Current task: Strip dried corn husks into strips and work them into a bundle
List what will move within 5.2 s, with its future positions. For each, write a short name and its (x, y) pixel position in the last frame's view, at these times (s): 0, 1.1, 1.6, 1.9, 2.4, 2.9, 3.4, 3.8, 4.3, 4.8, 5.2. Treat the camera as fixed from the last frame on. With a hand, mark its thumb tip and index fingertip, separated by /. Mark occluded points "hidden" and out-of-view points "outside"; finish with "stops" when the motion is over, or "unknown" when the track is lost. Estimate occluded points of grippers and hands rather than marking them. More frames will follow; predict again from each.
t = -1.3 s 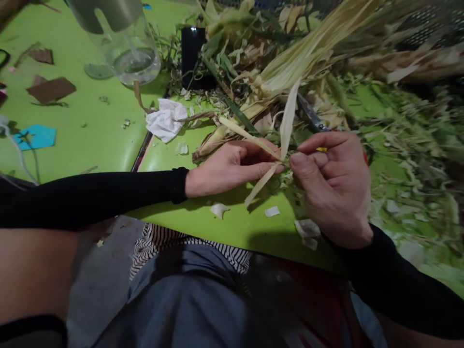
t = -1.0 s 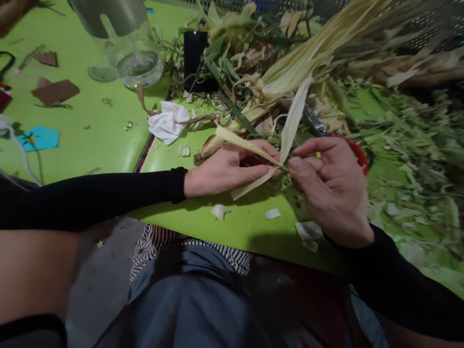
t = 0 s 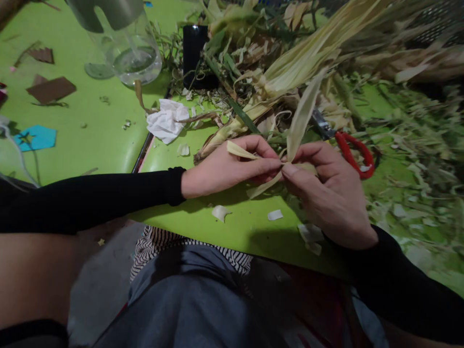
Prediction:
knotted bundle of corn husk strips: (286, 166) (284, 164) (288, 164) (292, 172) (332, 159) (305, 175) (296, 170) (297, 154) (296, 156) (294, 152) (288, 145)
left hand: (293, 162)/(271, 166) (296, 163)/(263, 165) (272, 168)/(267, 159) (277, 168)/(258, 158) (271, 136)/(315, 169) (282, 195)/(259, 202) (294, 167)/(296, 167) (299, 170)/(307, 156) (296, 154)/(292, 153) (308, 150)/(295, 158) (293, 142)/(287, 152)
right hand: (278, 164)/(284, 162) (267, 167)/(275, 164) (273, 165)/(277, 163) (270, 168)/(269, 169) (305, 157)/(292, 140) (291, 176)/(261, 154) (280, 175)/(278, 156) (290, 151)/(311, 148) (288, 165)/(306, 149) (289, 156)/(311, 146) (300, 147)/(311, 146)

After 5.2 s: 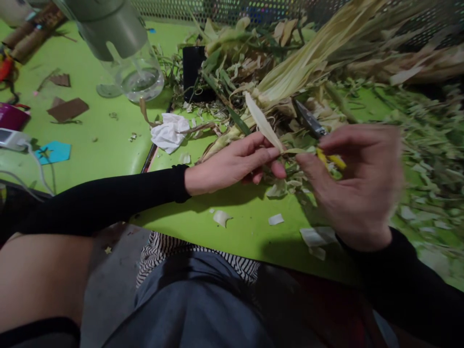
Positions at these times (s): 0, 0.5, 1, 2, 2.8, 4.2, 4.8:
knotted bundle of corn husk strips: (282, 152) (286, 160) (294, 161) (298, 156) (325, 132) (305, 139) (297, 139)
left hand: (286, 148)/(282, 158) (298, 158)/(276, 177) (291, 164)/(279, 170) (304, 157)/(296, 164) (340, 129)/(315, 143) (307, 136)/(299, 136) (296, 141)/(285, 149)
right hand: (293, 153)/(303, 152) (286, 152)/(286, 156) (294, 151)/(294, 158) (299, 145)/(307, 148) (336, 123)/(356, 116) (304, 131)/(321, 130) (295, 146)/(293, 161)

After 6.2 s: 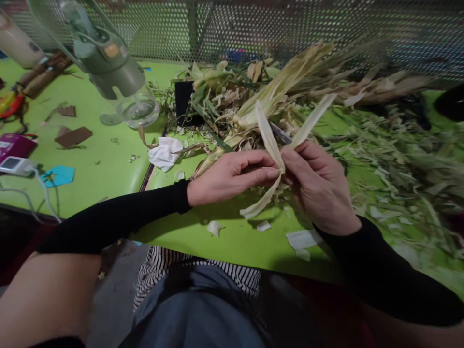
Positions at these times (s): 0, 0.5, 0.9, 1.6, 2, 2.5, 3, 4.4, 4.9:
knotted bundle of corn husk strips: (282, 170) (283, 175) (274, 153) (267, 153) (267, 155) (271, 151) (274, 154) (265, 155) (262, 158)
left hand: (297, 177)/(277, 181) (295, 181)/(278, 184) (278, 156)/(271, 159) (274, 151)/(262, 161) (267, 151)/(262, 161) (263, 146)/(264, 155) (274, 159)/(271, 137) (269, 151)/(270, 153) (266, 162)/(264, 159)
right hand: (282, 148)/(276, 162) (272, 154)/(282, 156) (279, 146)/(275, 153) (268, 159)/(269, 159) (264, 159)/(265, 156) (266, 155)/(270, 149) (264, 157)/(274, 151) unknown

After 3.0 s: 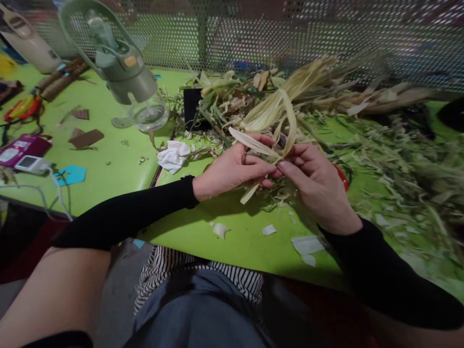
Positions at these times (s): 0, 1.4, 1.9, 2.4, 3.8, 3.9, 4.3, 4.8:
knotted bundle of corn husk strips: (280, 160) (271, 160) (268, 163) (259, 164) (268, 181) (268, 176) (266, 178) (277, 187)
left hand: (280, 165)/(277, 144) (275, 157)/(275, 159) (272, 168)/(269, 165) (262, 160)/(262, 159) (287, 194)/(271, 184) (286, 188)/(271, 179) (278, 191)/(268, 182) (285, 197)/(278, 184)

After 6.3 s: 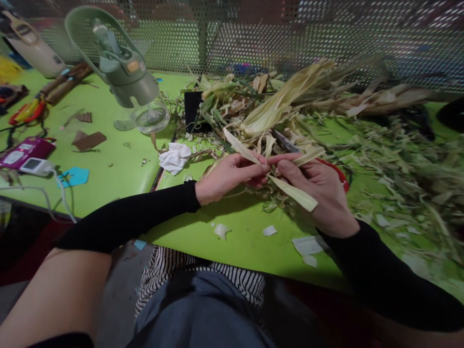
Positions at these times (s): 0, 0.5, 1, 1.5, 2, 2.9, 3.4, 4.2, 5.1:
knotted bundle of corn husk strips: (268, 168) (263, 167) (266, 164) (260, 168) (261, 166) (264, 182) (267, 183) stops
left hand: (278, 166)/(266, 167) (268, 161)/(263, 165) (272, 165)/(265, 168) (267, 176)/(263, 174) (271, 171)/(261, 181) (263, 196)/(258, 203) (272, 192)/(268, 195) (266, 195)/(273, 196) (265, 193)/(270, 186)
right hand: (272, 160)/(267, 163) (273, 161)/(276, 151) (267, 165)/(268, 163) (263, 170)/(257, 172) (269, 169)/(259, 166) (255, 178)/(250, 167) (271, 173)/(265, 172) (272, 188)/(275, 196) (273, 181)/(280, 184)

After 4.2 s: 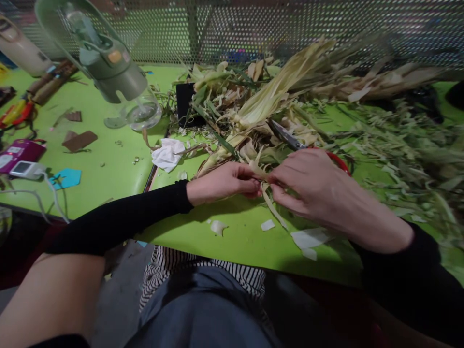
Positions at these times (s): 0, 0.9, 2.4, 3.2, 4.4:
knotted bundle of corn husk strips: (262, 181) (262, 179) (263, 173) (264, 168) (280, 160)
left hand: (263, 188)/(270, 189) (262, 186)/(267, 179) (263, 173)/(272, 167) (257, 169)/(268, 166) (257, 161)/(250, 163)
right hand: (269, 181)/(272, 190) (269, 173)/(277, 177) (268, 167)/(288, 170) (261, 169)/(280, 171) (268, 157)/(285, 154)

